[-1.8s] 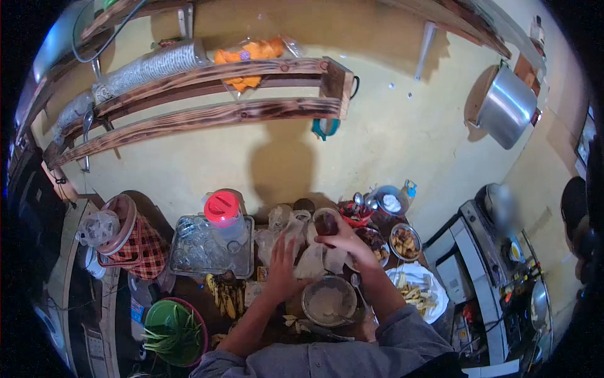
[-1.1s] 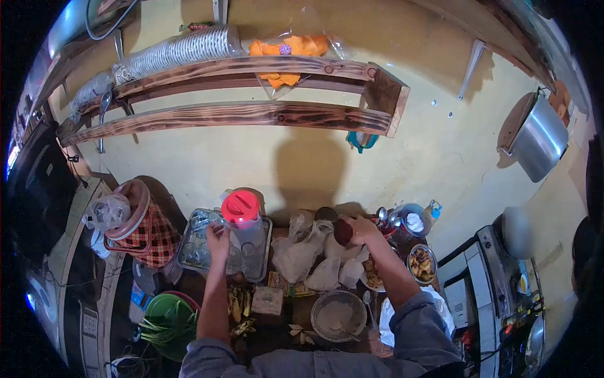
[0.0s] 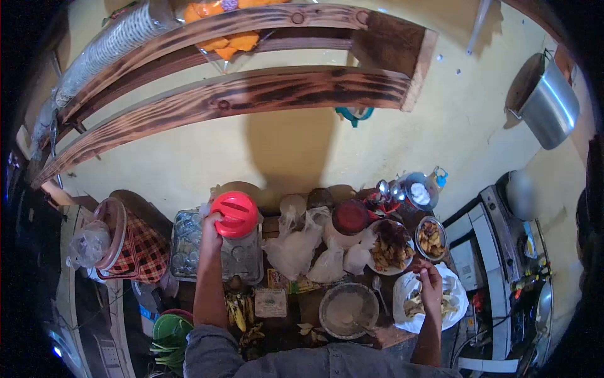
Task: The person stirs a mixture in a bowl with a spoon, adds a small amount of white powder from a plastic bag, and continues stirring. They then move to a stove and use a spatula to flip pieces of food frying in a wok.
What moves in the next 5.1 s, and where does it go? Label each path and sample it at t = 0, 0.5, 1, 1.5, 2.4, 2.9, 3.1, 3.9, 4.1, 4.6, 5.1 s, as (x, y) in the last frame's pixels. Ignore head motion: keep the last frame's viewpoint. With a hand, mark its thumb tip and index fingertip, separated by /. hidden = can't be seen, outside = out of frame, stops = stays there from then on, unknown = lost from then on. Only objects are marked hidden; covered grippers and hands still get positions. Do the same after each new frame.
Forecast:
clear pitcher with red lid: (235, 220) (225, 239) (312, 329) (324, 328) (325, 325) (322, 326) (318, 327) (314, 329) (320, 326) (307, 319) (220, 289)
batter-coated metal spoon: (363, 327) (363, 327) (363, 327) (362, 330) (374, 308) (364, 321) (368, 305) (357, 325) (369, 311) (362, 312) (358, 312)
left hand: (221, 217)/(217, 193) (182, 238)/(180, 205) (288, 327)/(270, 292) (314, 326)/(290, 302) (318, 326)/(293, 300) (316, 327)/(289, 302) (311, 327)/(285, 302) (308, 330)/(283, 304) (314, 326)/(289, 301) (300, 321)/(274, 293) (190, 294)/(172, 262)
right hand: (422, 269)/(421, 263) (426, 294)/(427, 286) (393, 329)/(397, 320) (370, 336)/(376, 337) (384, 311)/(385, 307) (375, 325)/(374, 322) (375, 311)/(376, 309) (369, 326)/(370, 324) (374, 316)/(376, 315) (370, 315)/(371, 314) (370, 311)/(371, 310)

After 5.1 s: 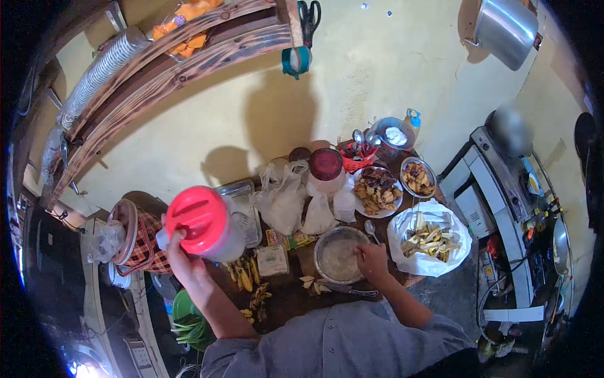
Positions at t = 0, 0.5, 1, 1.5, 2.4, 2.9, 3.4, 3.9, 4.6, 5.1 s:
clear pitcher with red lid: (205, 225) (208, 177) (228, 181) (225, 185) stops
batter-coated metal spoon: (351, 254) (353, 252) (355, 254) (353, 258) (337, 265) (342, 247) (352, 252) (344, 255) (354, 258) (346, 248)
left hand: (182, 232)/(169, 214) (192, 180)/(179, 170) (211, 180)/(206, 171) (208, 185)/(206, 180) (271, 256)/(269, 253) (317, 274)/(319, 274) stops
right hand: (359, 249)/(361, 249) (363, 249)/(364, 248) (364, 258)/(364, 254) (362, 263)/(360, 259) (348, 270)/(344, 266) (352, 250)/(348, 247) (360, 254)/(363, 252) (347, 255)/(348, 251) (357, 246)/(360, 244) (359, 238)/(359, 236)

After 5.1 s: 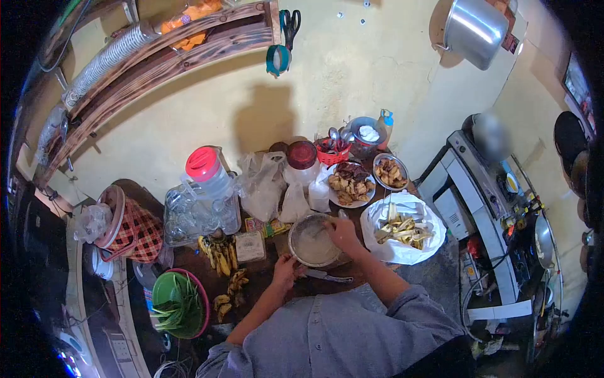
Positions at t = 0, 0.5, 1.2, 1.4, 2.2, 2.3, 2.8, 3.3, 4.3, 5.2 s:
batter-coated metal spoon: (319, 231) (327, 218) (316, 234) (315, 220) (325, 224) (330, 229) (319, 237) (321, 222) (323, 231) (326, 224)

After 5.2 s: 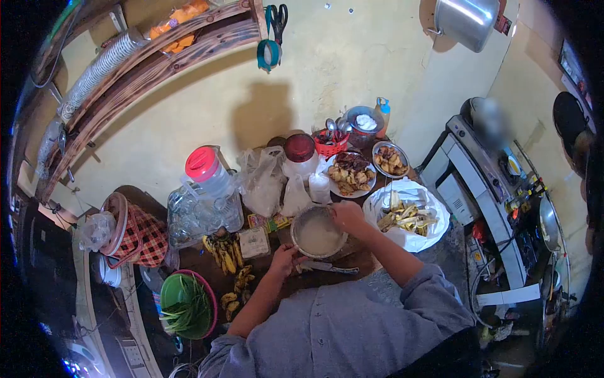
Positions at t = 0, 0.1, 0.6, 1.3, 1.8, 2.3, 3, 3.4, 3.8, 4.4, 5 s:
batter-coated metal spoon: (327, 215) (330, 229) (330, 213) (326, 225) (319, 224) (318, 213) (333, 210) (326, 220) (321, 223) (335, 215) (334, 233)
left hand: (296, 246)/(295, 247) (297, 244)/(295, 245) (299, 245)/(298, 245) (299, 246)/(298, 245) (300, 246)/(299, 245) (300, 246)/(298, 245) (299, 246)/(299, 245) (299, 246)/(301, 244) (294, 241)/(291, 241) (294, 196)/(289, 187) (290, 182)/(288, 177)
right hand: (331, 215)/(333, 210) (333, 219)/(337, 217) (338, 207)/(339, 208) (326, 215)/(330, 214) (326, 211)/(327, 210) (326, 208)/(327, 207) (338, 208)/(339, 207) (335, 205)/(336, 204) (333, 209)/(335, 211) (342, 208)/(346, 207) (345, 222)/(348, 219)

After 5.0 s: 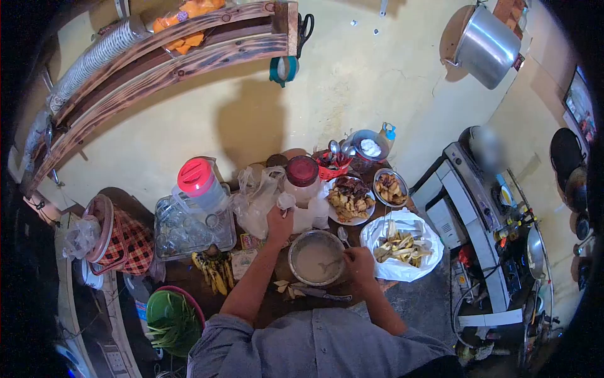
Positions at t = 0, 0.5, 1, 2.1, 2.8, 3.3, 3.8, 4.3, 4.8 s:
shiny metal spoon: (344, 237) (347, 240) (350, 244) (327, 278) (315, 256) (327, 249) (336, 235) (325, 256) (332, 256)
small plastic bag of white powder: (296, 215) (287, 224) (278, 260) (300, 274) (297, 284) (308, 273) (306, 261) (290, 255) (297, 259)
left hand: (292, 209)/(290, 203) (284, 210)/(280, 200) (269, 256)/(266, 246) (290, 276)/(290, 267) (290, 275)/(288, 263) (300, 276)/(302, 267) (293, 261)/(292, 250) (276, 256)/(274, 245) (283, 258)/(282, 247)
right hand: (346, 254)/(349, 251) (358, 253)/(362, 252) (361, 254)/(363, 254) (346, 288)/(349, 290) (325, 264)/(318, 258) (340, 237)/(335, 232) (364, 210)/(359, 206) (336, 266)/(333, 263) (362, 261)/(360, 259)

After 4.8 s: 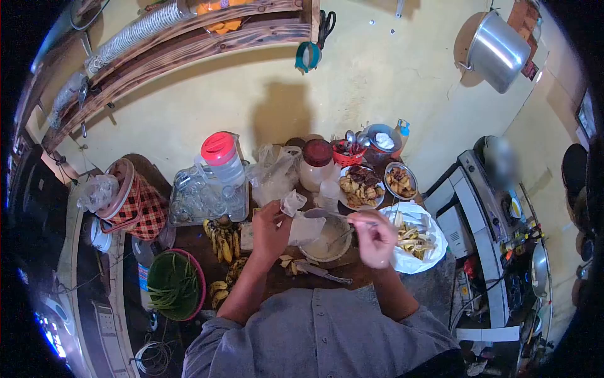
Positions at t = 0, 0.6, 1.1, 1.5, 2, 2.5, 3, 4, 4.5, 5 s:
jar with maroon lid: (316, 163) (316, 163) (316, 163) (316, 163) (316, 163) (316, 163) (316, 163) (319, 161) (319, 163) (317, 151)
shiny metal spoon: (335, 215) (329, 211) (345, 209) (340, 229) (377, 233) (363, 221) (366, 219) (361, 221) (361, 223) (361, 236)
small plastic bag of white powder: (303, 222) (308, 232) (299, 220) (288, 217) (305, 184) stops
left hand: (290, 214)/(290, 204) (298, 219)/(298, 208) (287, 214)/(285, 206) (276, 206)/(275, 197) (296, 173)/(295, 167) (299, 175)/(298, 170) (298, 175)/(295, 165) (325, 160)/(327, 137) (319, 158)/(333, 133) (322, 146)/(315, 119)
right hand: (361, 219)/(360, 217) (341, 211)/(337, 209) (376, 195)/(374, 193) (349, 238)/(349, 235) (393, 243)/(394, 240) (378, 231)/(379, 228) (372, 228)/(371, 223) (366, 236)/(367, 228) (361, 245)/(359, 242) (362, 248)/(358, 247)

